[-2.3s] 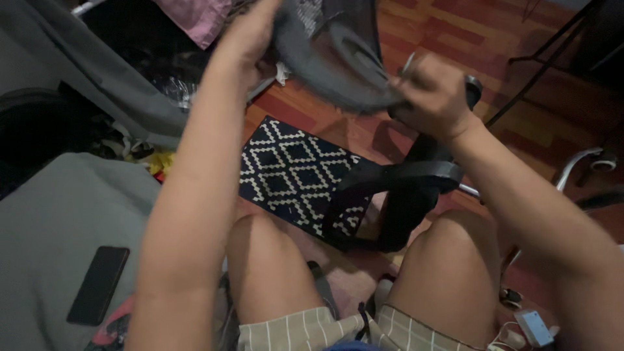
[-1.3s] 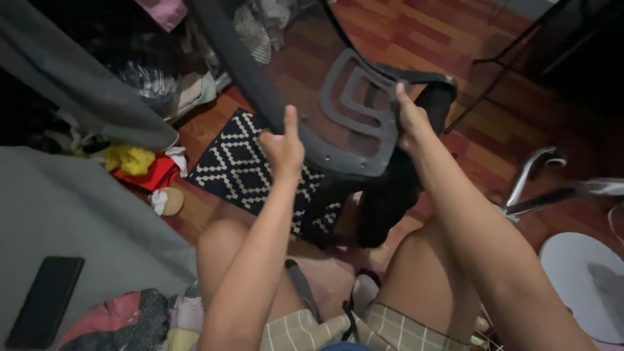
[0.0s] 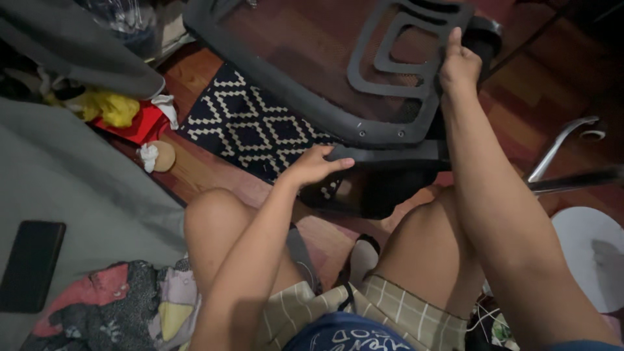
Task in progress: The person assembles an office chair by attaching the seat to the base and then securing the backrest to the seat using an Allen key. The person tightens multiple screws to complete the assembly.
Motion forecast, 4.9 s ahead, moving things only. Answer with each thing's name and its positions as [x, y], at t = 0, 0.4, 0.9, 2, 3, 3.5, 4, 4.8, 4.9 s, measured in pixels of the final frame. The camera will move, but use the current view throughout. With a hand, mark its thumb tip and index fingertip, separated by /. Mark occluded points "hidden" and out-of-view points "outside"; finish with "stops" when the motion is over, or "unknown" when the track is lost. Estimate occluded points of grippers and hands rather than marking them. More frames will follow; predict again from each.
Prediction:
mesh chair backrest: [330, 51] [358, 50] [413, 50] [323, 51] [315, 60] [305, 57] [302, 48] [306, 49] [303, 54]
black chair seat with armrests and base: [409, 171] [406, 165] [413, 163] [412, 171] [419, 153] stops
left hand: [351, 162]/[345, 158] [346, 152]/[338, 146] [343, 150]/[337, 149] [345, 156]/[334, 145] [350, 126]/[340, 144] [343, 135]/[337, 137] [343, 137]/[335, 135] stops
right hand: [457, 31]/[441, 56] [496, 22]/[464, 39] [539, 30]/[501, 42] [446, 29]/[436, 58] [433, 30]/[433, 64] [419, 39]/[415, 63] [421, 41]/[413, 60] [420, 42]/[420, 62] [419, 42]/[424, 58]

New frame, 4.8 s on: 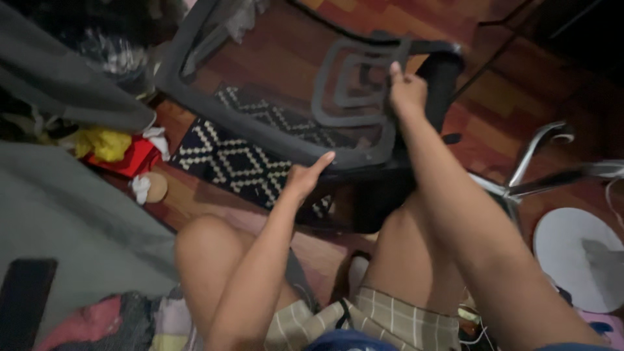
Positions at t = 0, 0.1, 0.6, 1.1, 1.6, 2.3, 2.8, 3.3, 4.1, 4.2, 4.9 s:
mesh chair backrest: [288, 75] [285, 80] [287, 84] [293, 87] [295, 87] [294, 87] [292, 86] [286, 86] [289, 88] stops
left hand: [330, 158]/[321, 162] [331, 157]/[322, 158] [333, 156]/[327, 156] [334, 154]/[328, 153] [335, 151]/[326, 164] [320, 158]/[331, 145] [344, 155]/[335, 134] [343, 152]/[331, 133] [339, 156]/[335, 150] [338, 156]/[335, 150] [321, 145]/[297, 140]
right hand: [394, 65]/[396, 82] [393, 65]/[399, 78] [338, 120]/[328, 110] [342, 134]/[342, 138] [337, 140]/[341, 139] [339, 132]/[344, 131] [339, 129]/[342, 129] [335, 128]/[339, 128] [336, 131]/[340, 129] [337, 132]/[339, 130] [339, 136]/[337, 131]

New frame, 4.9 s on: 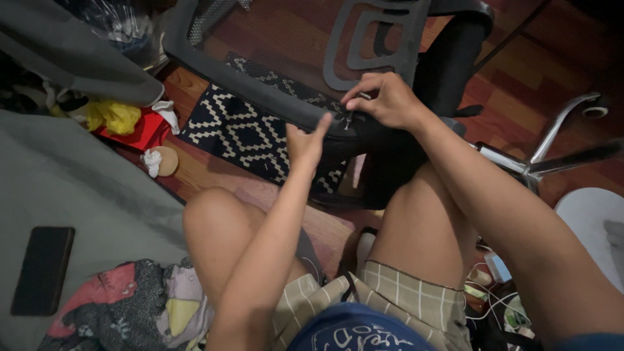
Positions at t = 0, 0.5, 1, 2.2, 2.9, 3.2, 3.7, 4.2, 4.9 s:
right hand: [347, 107]/[346, 101] [356, 113]/[355, 105] [352, 118]/[361, 120] [358, 129]/[351, 117] [357, 109]/[363, 106] [355, 112]/[359, 102] [363, 121]/[358, 114] [354, 108]/[362, 105] [364, 111]/[361, 111]

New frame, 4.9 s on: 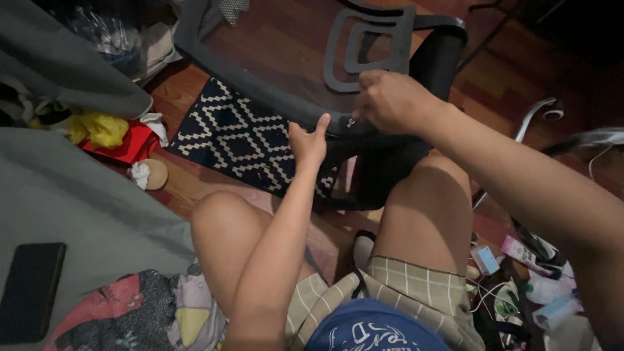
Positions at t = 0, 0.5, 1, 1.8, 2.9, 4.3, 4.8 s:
metal Allen key: [354, 115] [351, 106] [357, 100] [352, 100] [348, 109] stops
small metal screw: [351, 123] [348, 121] [352, 108] [350, 115] [346, 117] stops
left hand: [328, 116]/[308, 114] [326, 113]/[306, 111] [330, 101]/[309, 100] [329, 108]/[306, 112] stops
right hand: [363, 113]/[360, 113] [348, 100]/[358, 92] [360, 93]/[367, 87] [349, 100]/[356, 97] [357, 106]/[351, 100] [352, 108]/[358, 103] [347, 112]/[351, 96]

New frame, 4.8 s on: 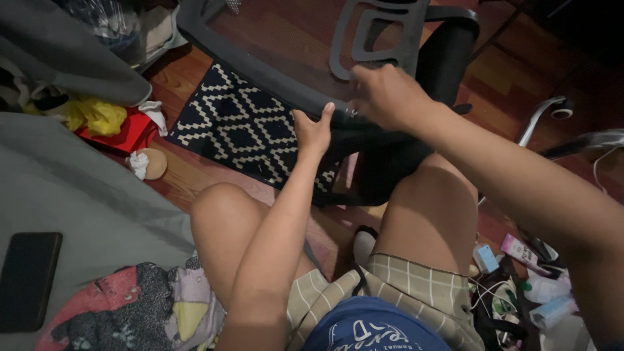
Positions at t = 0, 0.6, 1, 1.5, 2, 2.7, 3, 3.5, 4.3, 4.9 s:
metal Allen key: [353, 105] [366, 104] [374, 103] [375, 85] [360, 108] [359, 108] [365, 117] [354, 125] [361, 108] [357, 127]
right hand: [355, 106]/[360, 90] [374, 92]/[365, 88] [374, 104]/[371, 95] [374, 85]/[377, 82] [366, 108]/[362, 103] [364, 107]/[362, 104] [362, 111]/[361, 107] [364, 117]/[359, 110] [362, 107]/[369, 101] [351, 109]/[360, 100]

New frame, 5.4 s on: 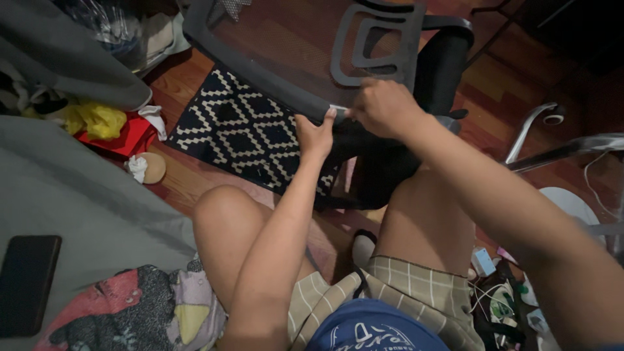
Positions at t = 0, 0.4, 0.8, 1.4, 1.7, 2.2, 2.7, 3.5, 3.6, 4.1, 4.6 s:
mesh chair backrest: [304, 49] [303, 49] [304, 48] [303, 48] [310, 44] [312, 45] [308, 46] [308, 46] [307, 45] [315, 46] [314, 38]
metal Allen key: [339, 109] [353, 95] [354, 94] [356, 109] [358, 103] [363, 107] [370, 109] [370, 110] [369, 110] [373, 112] hidden
small metal screw: [353, 118] [353, 119] [354, 118] [353, 112] [353, 110] [356, 110] [364, 113] [365, 114] [365, 113] [368, 115] hidden
left hand: [334, 109]/[307, 109] [332, 110]/[308, 110] [333, 110]/[308, 112] [334, 108]/[309, 109] [334, 95]/[309, 91] [337, 100]/[344, 106] [342, 106]/[346, 109] [344, 104]/[346, 113] [344, 104]/[344, 116] [347, 106]/[346, 111] [339, 91]/[332, 97]
right hand: [352, 115]/[355, 111] [352, 102]/[359, 95] [360, 112]/[354, 106] [354, 117]/[364, 106] [360, 107]/[363, 100] [364, 108]/[366, 98] [372, 107]/[375, 101] [369, 106]/[382, 101] [370, 106]/[383, 101] [375, 107]/[385, 115] [359, 112]/[363, 90]

